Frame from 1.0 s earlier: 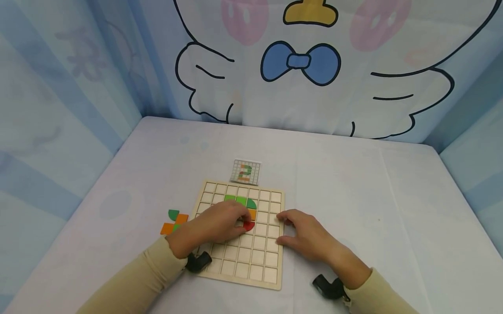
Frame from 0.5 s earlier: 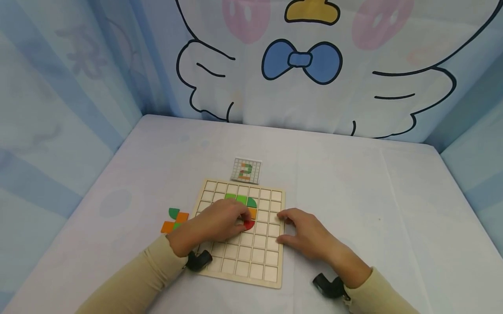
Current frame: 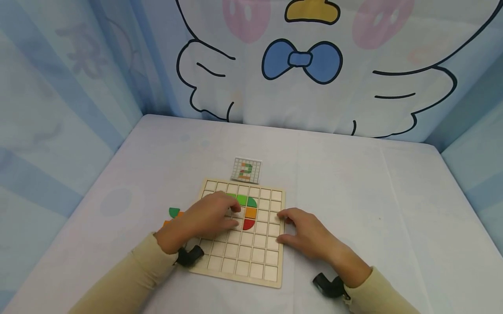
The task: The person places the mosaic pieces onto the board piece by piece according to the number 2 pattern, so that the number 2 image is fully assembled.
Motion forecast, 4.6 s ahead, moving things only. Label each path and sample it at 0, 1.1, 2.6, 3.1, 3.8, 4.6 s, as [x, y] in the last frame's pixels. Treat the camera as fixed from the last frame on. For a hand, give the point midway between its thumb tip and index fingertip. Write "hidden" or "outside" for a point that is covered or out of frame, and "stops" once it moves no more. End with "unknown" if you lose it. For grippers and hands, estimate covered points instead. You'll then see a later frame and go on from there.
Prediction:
orange square tile: [181, 214] [181, 214] [184, 212] [184, 208] [208, 209] [231, 220]
left hand: [240, 218] [187, 206] [189, 211] [190, 208] [211, 208] [235, 218]

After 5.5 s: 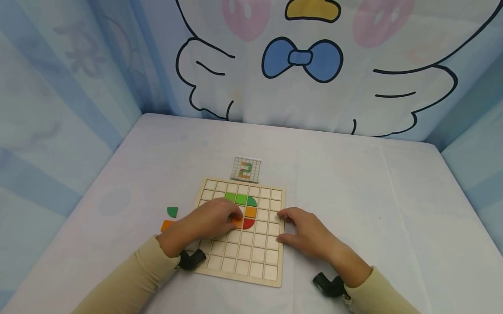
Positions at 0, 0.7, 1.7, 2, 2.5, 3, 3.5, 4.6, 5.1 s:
dark green quarter-circle tile: [172, 211] [172, 211] [172, 211] [172, 210] [176, 207] [176, 207] [178, 206] [214, 215] [218, 218]
left hand: [241, 222] [233, 215] [181, 206] [179, 210] [182, 208] [183, 207] [185, 207] [219, 214] [223, 216]

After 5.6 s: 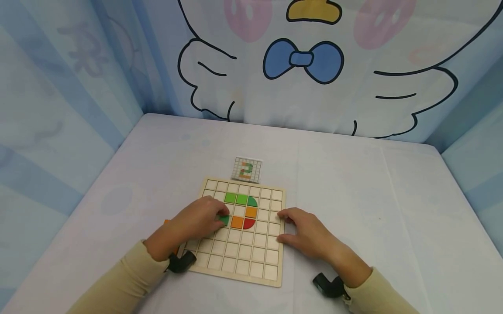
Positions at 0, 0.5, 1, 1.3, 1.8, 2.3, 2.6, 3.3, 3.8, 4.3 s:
left hand: [228, 218] [230, 219] [230, 220] [229, 221] [225, 219] [204, 219] [193, 218] [176, 223] [171, 223] [174, 219]

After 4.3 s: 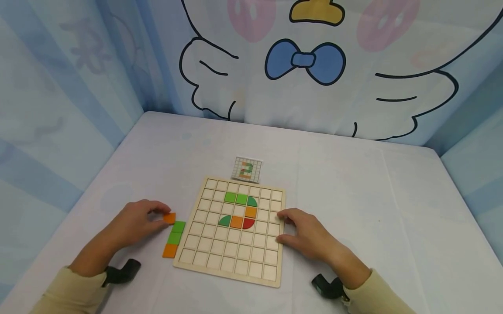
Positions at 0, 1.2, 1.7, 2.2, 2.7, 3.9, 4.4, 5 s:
orange square tile: [170, 218] [213, 227] [219, 232] stops
left hand: [173, 218] [216, 225] [222, 231] [223, 230] [224, 231] [194, 231] [182, 228] [182, 224]

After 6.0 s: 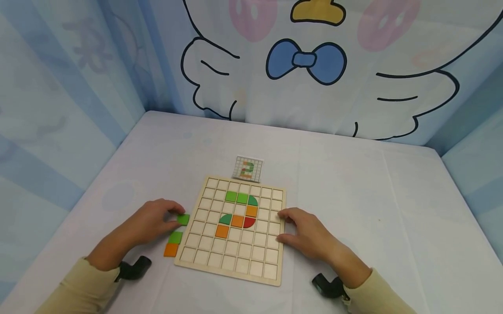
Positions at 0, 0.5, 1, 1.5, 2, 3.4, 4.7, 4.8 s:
light green square tile: [183, 220] [187, 219] [202, 226] [213, 236] [216, 239] [219, 244] stops
left hand: [186, 219] [190, 219] [204, 226] [215, 234] [218, 237] [218, 242] [222, 227] [222, 227]

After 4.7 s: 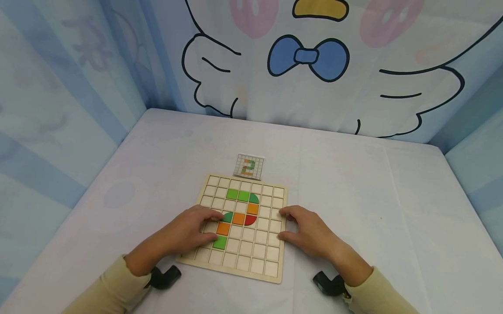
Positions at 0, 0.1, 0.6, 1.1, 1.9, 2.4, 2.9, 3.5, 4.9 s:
light green square tile: hidden hidden hidden [178, 232] [177, 235] [181, 226] [187, 211] [189, 205] hidden
orange square tile: [172, 249] [172, 249] [172, 249] [172, 249] [173, 247] [177, 236] [183, 220] [185, 215] [209, 221]
left hand: [223, 225] [223, 225] [210, 225] [191, 231] [181, 239] [184, 229] [189, 214] [185, 213] [208, 220]

